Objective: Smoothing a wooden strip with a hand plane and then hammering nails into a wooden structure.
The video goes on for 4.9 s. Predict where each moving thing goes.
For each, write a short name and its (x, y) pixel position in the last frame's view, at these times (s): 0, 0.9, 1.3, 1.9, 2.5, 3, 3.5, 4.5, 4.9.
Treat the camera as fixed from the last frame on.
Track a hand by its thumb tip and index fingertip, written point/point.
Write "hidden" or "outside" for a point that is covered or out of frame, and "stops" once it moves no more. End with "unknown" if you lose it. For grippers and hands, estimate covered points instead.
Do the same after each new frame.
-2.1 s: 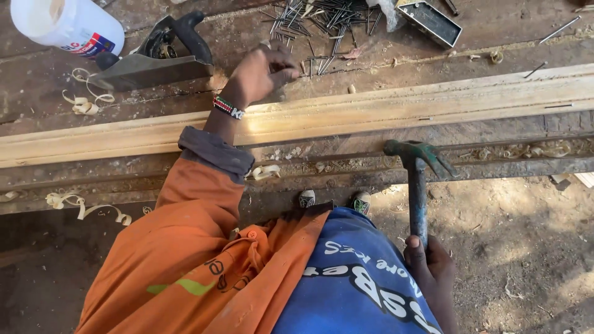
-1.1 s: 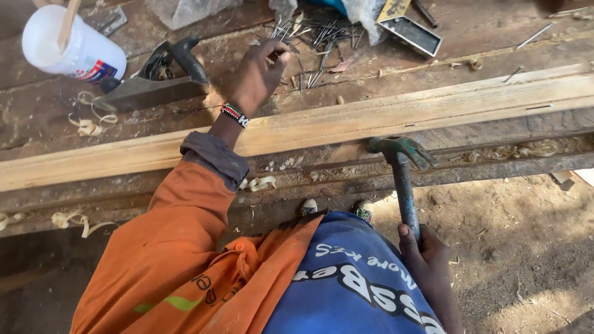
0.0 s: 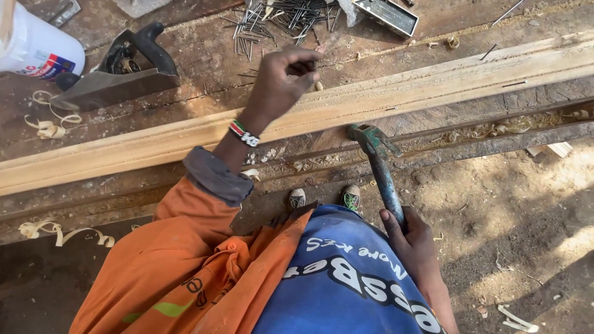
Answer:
green claw hammer: (381, 172) (434, 164) (446, 88) (429, 71) (426, 77) (436, 105) (416, 192) (409, 210) (369, 203)
left hand: (318, 75)/(320, 60) (368, 69)/(370, 71) (367, 80)/(369, 73) (362, 83)/(368, 77) (323, 63)/(325, 41) (325, 60)/(322, 41) (318, 14)/(305, 31) (309, 40)/(291, 52) (284, 143)/(301, 139)
right hand: (382, 213)/(391, 231) (430, 224)/(426, 239) (469, 151)/(463, 179) (457, 119)/(474, 153) (448, 119)/(469, 152) (452, 159)/(464, 186) (409, 240)/(402, 263) (391, 253)/(381, 269) (339, 244)/(353, 265)

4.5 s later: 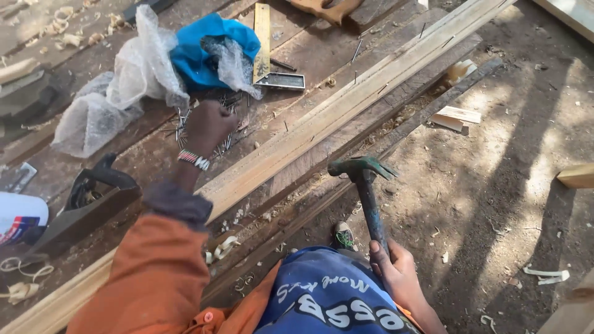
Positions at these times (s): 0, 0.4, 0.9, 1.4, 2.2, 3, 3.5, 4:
green claw hammer: (368, 202) (338, 213) (282, 261) (328, 315) (326, 288) (366, 309) (373, 204) (332, 198)
left hand: (236, 116)/(225, 129) (245, 192)/(257, 185) (287, 291)/(291, 279) outside/(321, 333) outside (205, 279)/(209, 275) unknown
right hand: (373, 243)/(375, 263) (332, 260)/(352, 272) (299, 303)/(305, 298) outside (325, 326)/outside (383, 310)/(385, 320) (371, 254)/(373, 272) (341, 259)/(344, 277)

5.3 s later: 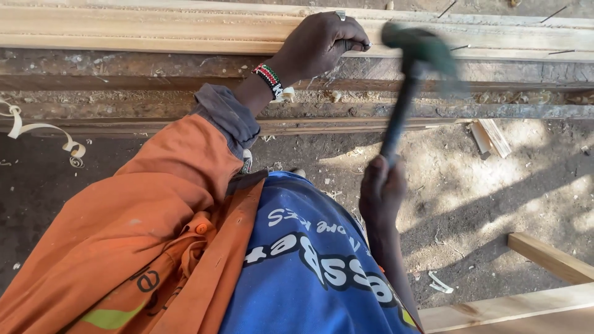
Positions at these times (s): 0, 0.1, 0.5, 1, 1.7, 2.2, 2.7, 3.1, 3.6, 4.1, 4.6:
green claw hammer: (406, 97) (396, 91) (506, 81) (506, 78) (386, 124) (385, 125) (386, 125) (419, 93) outside outside outside
steel nail: hidden hidden hidden hidden outside outside outside outside outside (343, 3) (343, 3)
left hand: (355, 41)/(365, 43) (356, 40)/(367, 42) outside outside outside outside outside (354, 0)/outside (351, 0)/(348, 4) outside outside
right hand: (384, 158)/(372, 173) (376, 153)/(367, 169) (441, 164)/(408, 174) (435, 158)/(399, 170) (369, 166)/(359, 185) (369, 169)/(359, 186) (369, 168)/(359, 186) (408, 149)/(393, 170) (433, 44)/(435, 88) (464, 19)/(463, 67) (470, 18)/(462, 66)

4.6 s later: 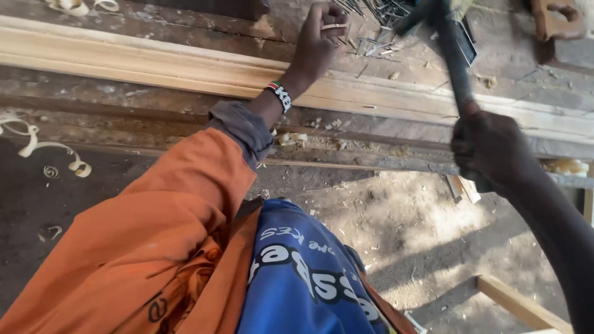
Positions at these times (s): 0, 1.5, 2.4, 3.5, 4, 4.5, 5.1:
green claw hammer: (453, 58) (394, 198) (352, 171) (331, 144) (349, 149) (399, 132) (329, 138)
steel nail: hidden hidden (293, 88) (299, 92) (303, 99) (400, 107) (400, 107)
left hand: (325, 43)/(338, 17) outside (293, 89)/(301, 89) (293, 92)/(300, 92) (288, 99)/(303, 99) (271, 57)/(285, 36) (270, 55)/(280, 25)
right hand: (469, 99)/(462, 135) (371, 233)/(362, 248) (348, 214)/(339, 232) (328, 193)/(314, 212) (337, 198)/(331, 213) (365, 206)/(346, 218) (340, 185)/(342, 203)

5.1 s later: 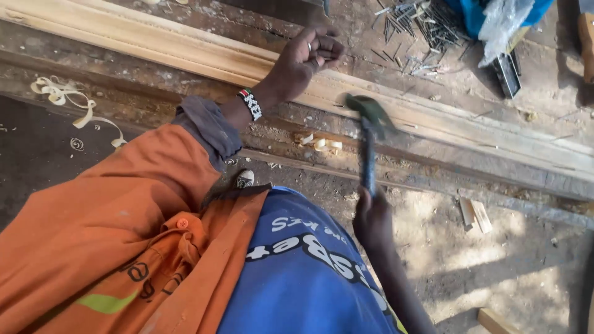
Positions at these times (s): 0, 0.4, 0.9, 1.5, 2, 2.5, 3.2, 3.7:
green claw hammer: (368, 148) (382, 190) (397, 194) (403, 200) (417, 226) (427, 235) (463, 187) (490, 206)
long pale wooden strip: (404, 111) (404, 111) (488, 134) (518, 142) stops
steel nail: hidden hidden hidden hidden hidden (396, 40) (420, 64) (436, 82)
left hand: (324, 61)/(340, 35) (313, 83)/(316, 36) (272, 108)/(266, 51) (387, 94)/(386, 73) (392, 13)/(395, 11) (403, 56)/(402, 42) (429, 82)/(434, 80) (432, 83)/(436, 85)
right hand: (373, 197)/(372, 214) (373, 227)/(357, 241) (383, 231)/(364, 245) (389, 237)/(368, 250) (397, 260)/(376, 272) (403, 267)/(379, 278) (437, 238)/(418, 254) (464, 254)/(443, 261)

